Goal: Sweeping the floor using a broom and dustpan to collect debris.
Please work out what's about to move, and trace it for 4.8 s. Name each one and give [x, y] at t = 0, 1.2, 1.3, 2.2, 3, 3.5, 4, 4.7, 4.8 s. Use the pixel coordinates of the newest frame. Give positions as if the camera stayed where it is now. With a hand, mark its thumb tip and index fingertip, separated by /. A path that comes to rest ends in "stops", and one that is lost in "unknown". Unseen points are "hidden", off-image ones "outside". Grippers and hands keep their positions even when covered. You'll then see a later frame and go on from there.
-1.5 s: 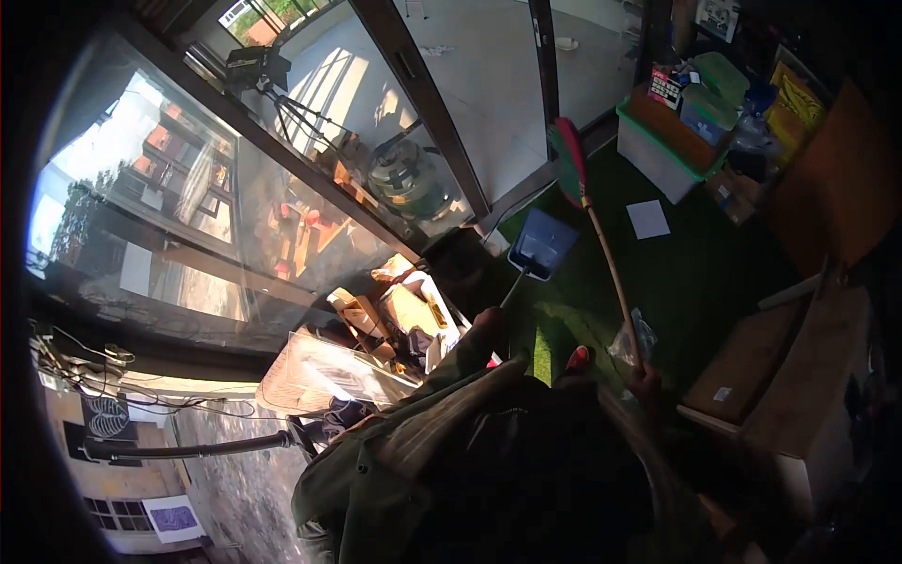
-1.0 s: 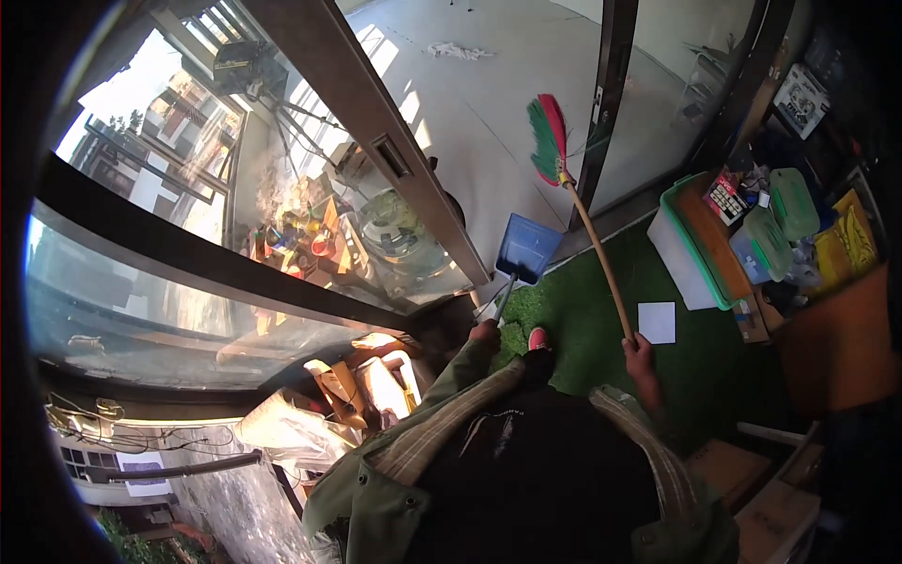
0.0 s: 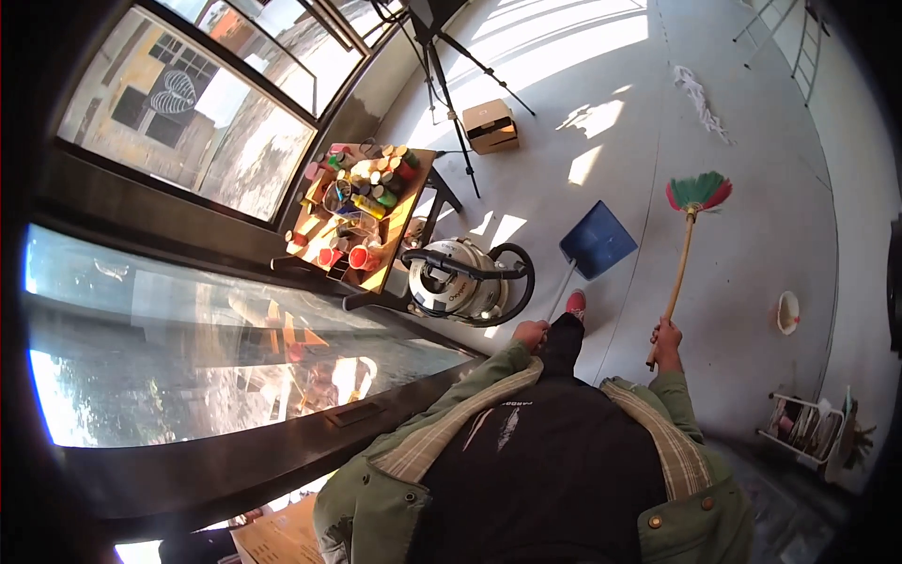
red and green broom with wooden handle: [685, 254] [660, 46] [642, 34] outside [365, 45] [340, 72] [324, 64] [293, 89] [286, 101]
blue long-handled dustpan: [596, 241] [586, 43] [577, 37] [470, 17] [387, 46] [376, 64] [370, 77] [363, 87] [364, 88]
left hand: [546, 324]/[545, 334] [593, 74]/[597, 76] [585, 62]/[589, 63] [500, 27]/[502, 27] [434, 35]/[437, 32] [418, 39]/[420, 35] [406, 61]/[408, 56] stops
right hand: [661, 317]/[658, 323] [709, 90]/[711, 95] [696, 72]/[699, 77] outside [397, 27]/[392, 32] [369, 49]/[363, 55] [355, 31]/[346, 38] [322, 61]/[314, 68] [310, 76]/[302, 84]

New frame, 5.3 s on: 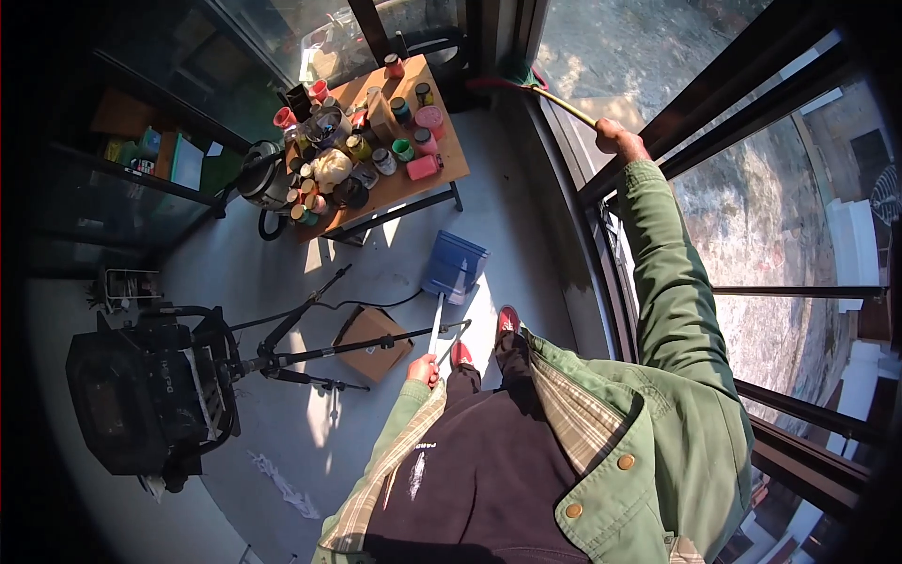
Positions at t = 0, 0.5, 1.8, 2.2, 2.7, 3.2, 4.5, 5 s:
red and green broom with wooden handle: [558, 103] [595, 168] [575, 193] [593, 182] [580, 211] [562, 211] [596, 160] [564, 141]
blue long-handled dustpan: [454, 268] [470, 258] [446, 264] [451, 271] [446, 285] stops
right hand: [604, 137]/[601, 138] [694, 210]/[676, 201] [688, 197]/[665, 186] [680, 217]/[675, 212] [690, 245]/[678, 232] [675, 226]/[648, 205] [659, 127]/[655, 117] [658, 142]/[655, 134]

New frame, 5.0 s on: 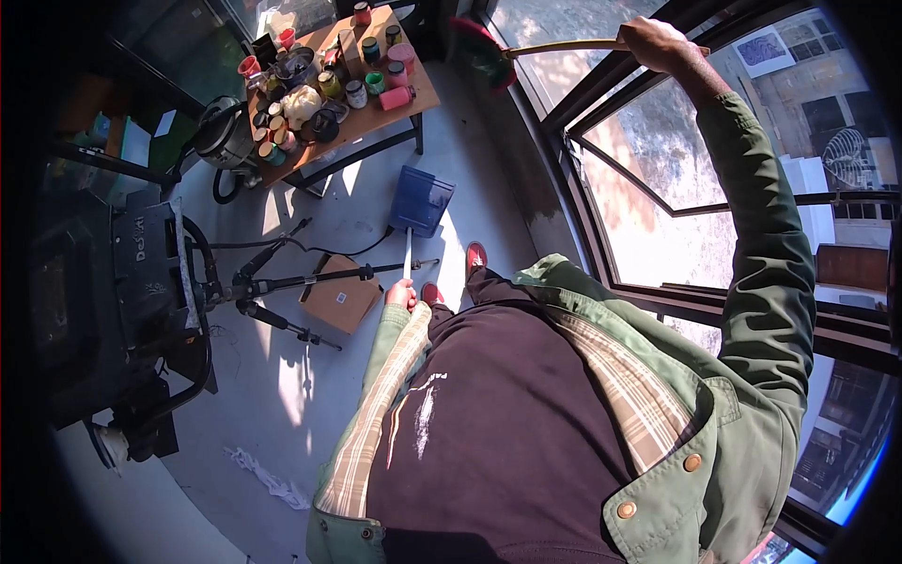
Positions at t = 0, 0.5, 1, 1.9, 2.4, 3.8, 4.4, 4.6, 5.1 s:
red and green broom with wooden handle: [552, 47] [582, 54] [583, 76] [578, 86] [590, 100] [601, 137] [566, 106] [584, 130] [548, 77]
blue long-handled dustpan: [419, 202] [422, 203] [425, 202] [430, 202] [430, 206] [440, 208] [430, 210] [429, 207] [437, 193]
right hand: [632, 47]/[629, 44] [654, 55]/[649, 50] [638, 57]/[640, 54] [643, 95]/[646, 94] [681, 100]/[673, 94] [668, 151]/[675, 148] [671, 147]/[670, 149] [676, 156]/[676, 160] [630, 131]/[618, 118]

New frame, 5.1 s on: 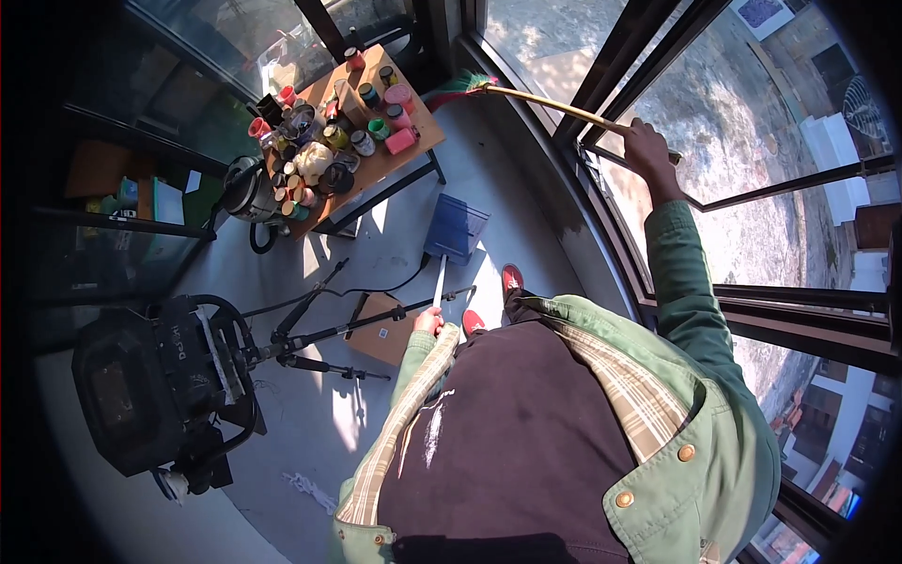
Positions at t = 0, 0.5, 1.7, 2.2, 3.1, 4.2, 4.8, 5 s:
red and green broom with wooden handle: [536, 99] [558, 195] [527, 122] [494, 74] [491, 71] [486, 31] [458, 26] [471, 76]
blue long-handled dustpan: [455, 230] [465, 236] [472, 230] [454, 215] [472, 213] [468, 214] [456, 210] [452, 218]
left hand: [436, 307]/[442, 313] [440, 307]/[446, 311] [436, 313]/[440, 320] [431, 308]/[435, 317] [445, 308]/[448, 316] [446, 303]/[450, 311] [451, 323]/[456, 331] [453, 324]/[457, 332]
right hand: [631, 141]/[617, 128] [632, 317]/[632, 289] [573, 199]/[571, 184] [538, 135]/[535, 123] [538, 134]/[535, 121] [551, 134]/[550, 114] [478, 81]/[481, 71] [491, 120]/[491, 114]

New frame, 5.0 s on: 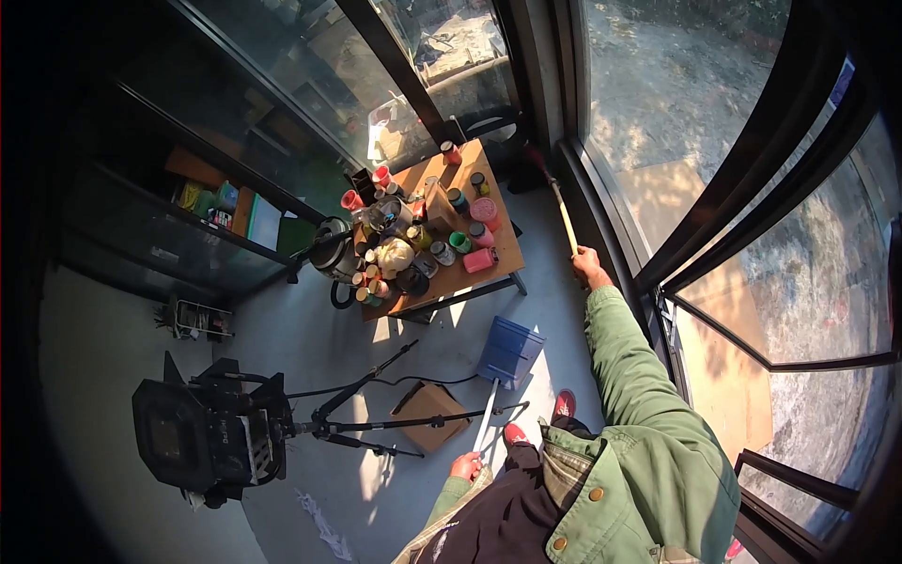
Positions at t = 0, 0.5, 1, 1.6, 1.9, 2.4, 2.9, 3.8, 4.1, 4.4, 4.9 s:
red and green broom with wooden handle: [560, 202] [561, 224] [532, 154] [561, 216] [543, 180] [547, 180] [543, 177] [547, 193] [570, 195] [577, 242] [572, 228]
blue long-handled dustpan: [509, 354] [511, 348] [515, 323] [513, 297] [513, 296] [512, 304] [518, 299] [522, 298] [524, 296] [526, 299] [520, 310]
left hand: [478, 452]/[480, 460] [477, 437]/[478, 446] [476, 423]/[478, 431] [489, 394]/[492, 402] [486, 396]/[488, 405] [494, 407]/[497, 413] [498, 406]/[501, 414] [494, 401]/[498, 409] [496, 396]/[497, 402] [491, 400]/[492, 407] [488, 412]/[491, 417]
right hand: [572, 256]/[574, 247] [587, 305]/[589, 289] [563, 216]/[561, 201] [596, 252]/[599, 254] [588, 224]/[588, 223] [584, 216]/[579, 213] [574, 202]/[570, 200] [593, 240]/[586, 232] [611, 247]/[603, 236] [602, 280]/[601, 276] [612, 280]/[607, 270]

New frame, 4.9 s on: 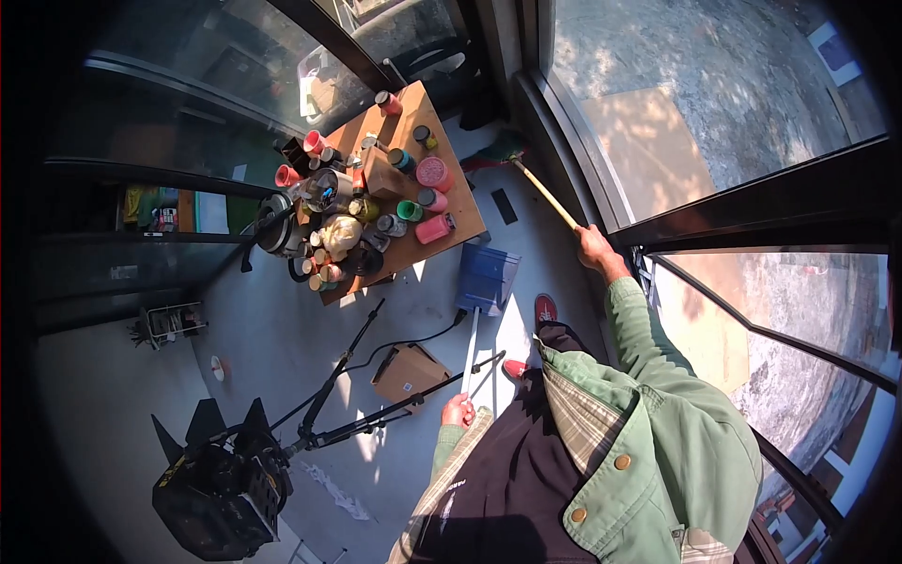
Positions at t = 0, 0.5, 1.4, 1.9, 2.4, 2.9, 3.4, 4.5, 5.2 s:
red and green broom with wooden handle: [537, 185] [564, 189] [574, 161] [550, 174] [496, 110] [531, 191] [540, 161] [546, 238] [565, 292]
blue long-handled dustpan: [485, 281] [481, 293] [476, 310] [474, 310] [477, 307] [471, 313] [474, 291] [471, 329] [485, 331]
left hand: [464, 394]/[469, 398] [462, 390]/[466, 397] [462, 401]/[469, 408] [462, 402]/[470, 406] [460, 407]/[468, 412] [462, 405]/[470, 410] [459, 392]/[463, 401] [458, 417]/[462, 422] [456, 412]/[461, 422]
right hand: [585, 245]/[579, 232] [644, 300]/[633, 274] [640, 274]/[632, 247] [617, 263]/[606, 242] [551, 185]/[544, 164] [568, 248]/[565, 230] [585, 230]/[581, 211] [591, 276]/[584, 270] [610, 355]/[605, 343]

